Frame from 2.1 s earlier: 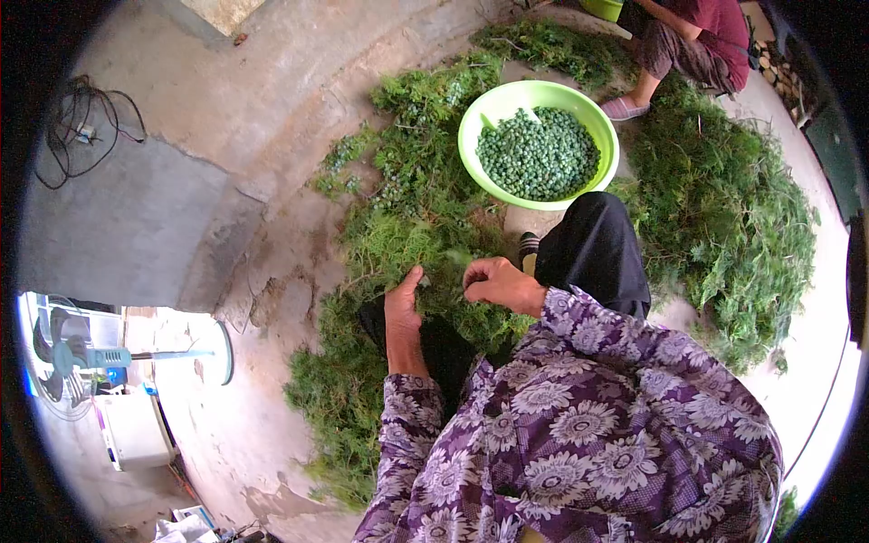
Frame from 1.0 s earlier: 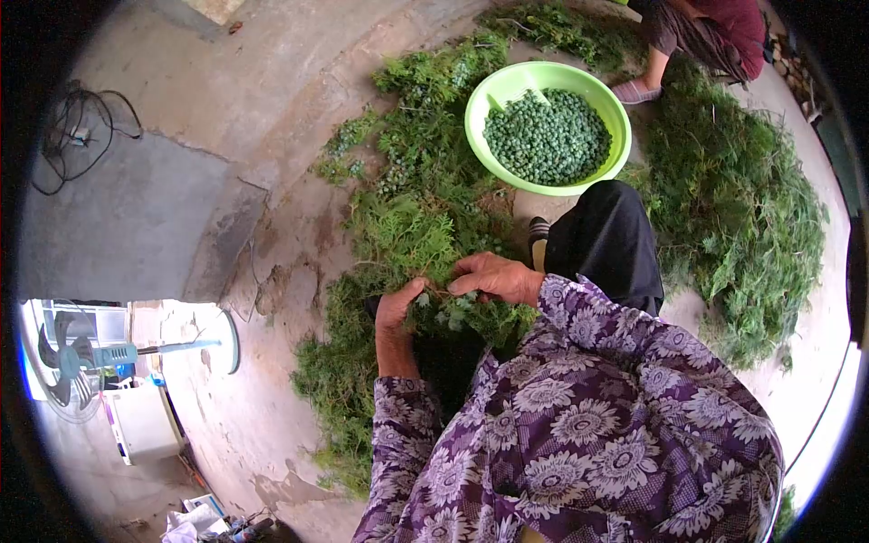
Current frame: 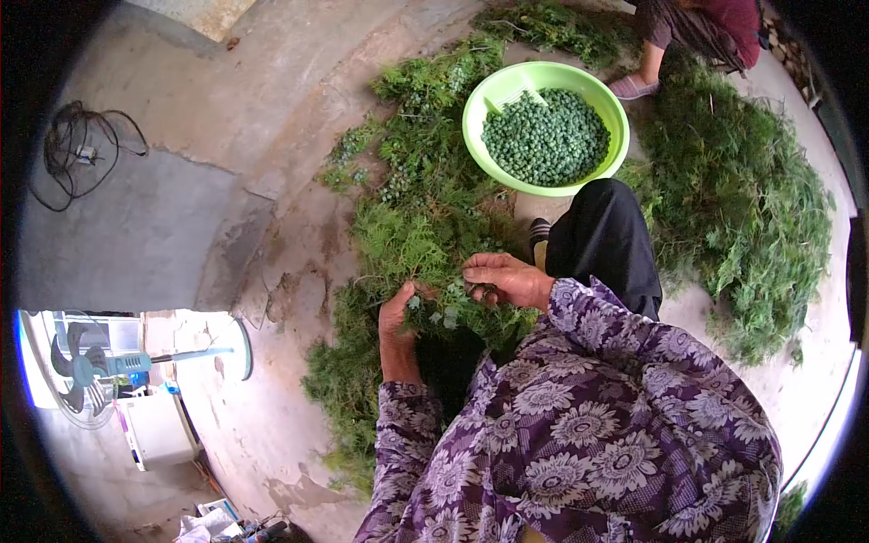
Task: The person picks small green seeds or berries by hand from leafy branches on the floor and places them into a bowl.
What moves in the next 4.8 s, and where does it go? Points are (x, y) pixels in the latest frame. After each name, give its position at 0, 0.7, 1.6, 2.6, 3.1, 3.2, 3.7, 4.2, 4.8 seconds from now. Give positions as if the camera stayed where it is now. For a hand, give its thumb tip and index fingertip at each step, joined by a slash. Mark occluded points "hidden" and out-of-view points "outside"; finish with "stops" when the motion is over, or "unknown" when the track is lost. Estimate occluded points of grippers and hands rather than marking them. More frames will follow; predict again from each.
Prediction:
left hand: (408, 280)/(422, 284) (412, 279)/(420, 279) (395, 281)/(407, 281) (390, 281)/(404, 276) (397, 282)/(411, 282) (398, 280)/(413, 279) (387, 277)/(403, 270) (404, 272)/(417, 267) (409, 271)/(422, 266)
right hand: (467, 274)/(464, 276) (451, 286)/(450, 287) (459, 286)/(459, 291) (473, 288)/(468, 292) (455, 293)/(446, 292) (459, 279)/(451, 283) (472, 295)/(466, 290) (468, 291)/(467, 293) (460, 282)/(463, 286)

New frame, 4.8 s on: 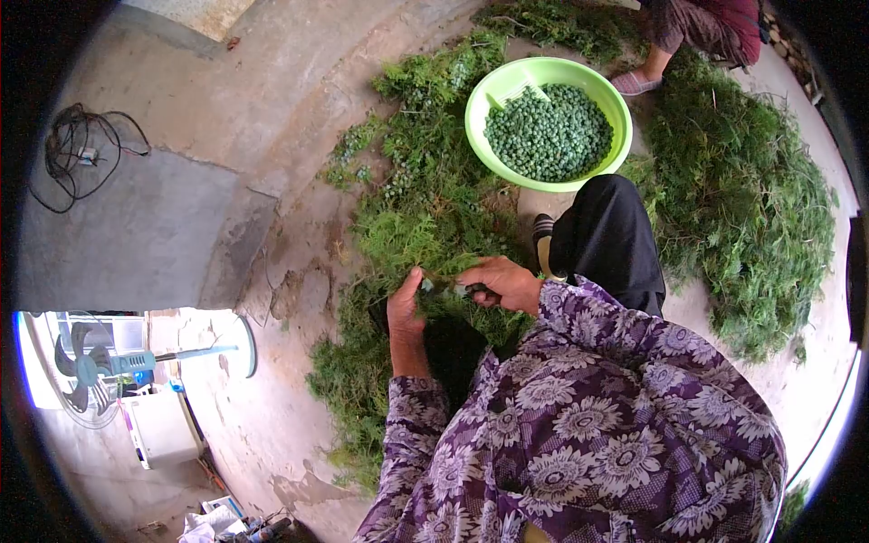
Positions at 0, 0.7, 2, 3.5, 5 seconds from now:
left hand: (411, 268)/(424, 263) (411, 266)/(425, 262) (420, 268)/(428, 263) (423, 267)/(421, 259) (433, 273)/(426, 268)

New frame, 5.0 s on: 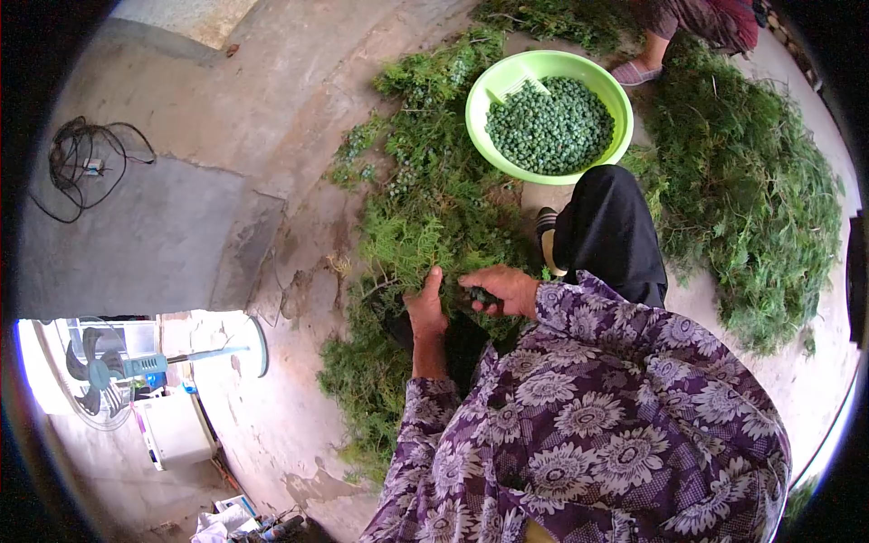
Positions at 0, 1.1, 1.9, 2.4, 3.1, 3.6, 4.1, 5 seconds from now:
leafy cypress branch: (407, 251) (396, 277) (303, 328) (351, 376) hidden hidden hidden hidden
left hand: (434, 269)/(428, 264) (369, 289)/(388, 274) (310, 349)/(306, 336) (368, 394)/(366, 400) (382, 285)/(376, 281) (447, 269)/(442, 259) (439, 250)/(437, 239) (434, 244)/(435, 229)
right hand: (460, 278)/(461, 289) (474, 164)/(467, 162) (579, 126)/(570, 128) (582, 129)/(575, 134) (584, 270)/(588, 271) (546, 222)/(553, 229) (502, 213)/(501, 201) (477, 207)/(484, 210)

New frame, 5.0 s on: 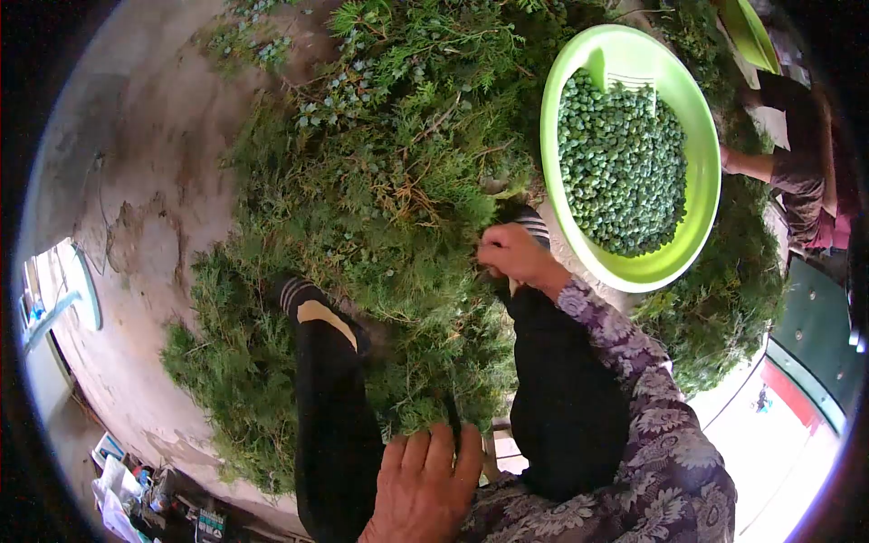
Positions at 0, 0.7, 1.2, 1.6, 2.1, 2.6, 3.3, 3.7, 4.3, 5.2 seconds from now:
leafy cypress branch: (455, 217) (477, 326) (337, 352) (396, 290) (498, 336) (481, 348) (467, 390) (464, 399) (449, 378) (441, 372)
handful of green berries: hidden hidden hidden hidden hidden hidden hidden (683, 476) (625, 473) (759, 337)
left hand: (457, 469)/(465, 434) (406, 527)/(378, 425) (285, 481)/(285, 447) (398, 412)/(364, 380) (513, 406)/(500, 372) (469, 453)/(457, 449) (460, 478)/(443, 480) (449, 502)/(424, 488) (447, 480)/(422, 465) (436, 488)/(436, 462)
right hand: (480, 255)/(488, 261) (527, 442)/(538, 427) (420, 490)/(421, 467) (585, 519)/(621, 516) (587, 447)/(625, 423) (772, 353)/(784, 305) (614, 452)/(606, 405) (710, 479)/(680, 434) (558, 518)/(530, 479) (807, 264)/(764, 295)

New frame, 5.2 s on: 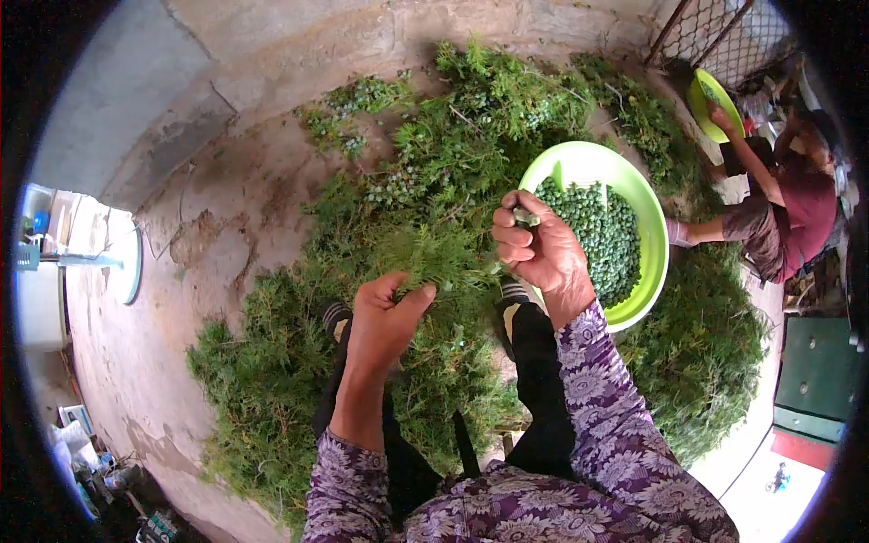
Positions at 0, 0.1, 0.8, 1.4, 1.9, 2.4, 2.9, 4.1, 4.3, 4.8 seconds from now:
leafy cypress branch: (437, 263) (428, 261) (418, 243) (421, 248) (429, 240) (414, 236) (402, 234) (387, 237) (396, 237) (398, 235)
handful of green berries: (525, 217) (525, 210) (481, 252) (481, 244) hidden hidden hidden hidden hidden hidden
handful of green berries: hidden hidden hidden hidden hidden hidden (499, 214) (488, 247) (481, 243) (461, 258)
left hand: (430, 290)/(431, 289) (427, 287)/(427, 286) (416, 265)/(417, 263) (426, 275)/(428, 271) (379, 264)/(380, 263) (386, 255)/(404, 253) (376, 260)/(390, 263) (368, 258)/(380, 261) (370, 253)/(391, 254) (413, 261)/(412, 259)
right hand: (528, 191)/(511, 202) (532, 189)/(512, 203) (448, 263)/(448, 245) (467, 241)/(470, 229) (589, 206)/(593, 194) (450, 285)/(449, 261) (487, 218)/(477, 211) (483, 229)/(475, 220) (479, 238)/(464, 228) (448, 277)/(440, 264)

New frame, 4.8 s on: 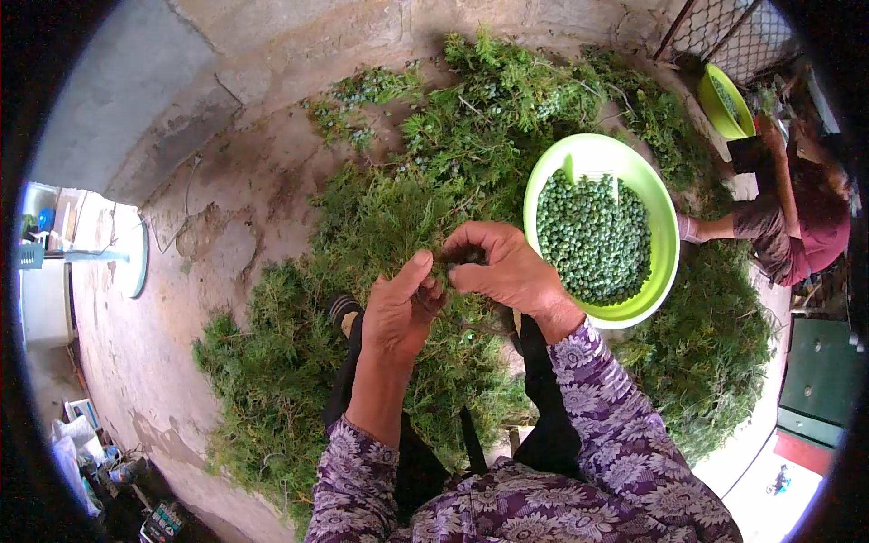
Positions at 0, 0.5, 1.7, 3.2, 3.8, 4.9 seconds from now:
leafy cypress branch: (405, 231) (401, 232) (401, 226) (388, 226) (424, 223) (387, 219)
left hand: (420, 258)/(419, 256) (429, 261)/(422, 256) (430, 261)/(426, 244) (421, 258)/(419, 249) (452, 268)/(439, 241) (408, 249)/(408, 256)
right hand: (456, 274)/(448, 261) (455, 280)/(449, 251) (446, 268)/(442, 250) (474, 229)/(464, 222) (481, 203)/(437, 207) (475, 239)/(465, 234)

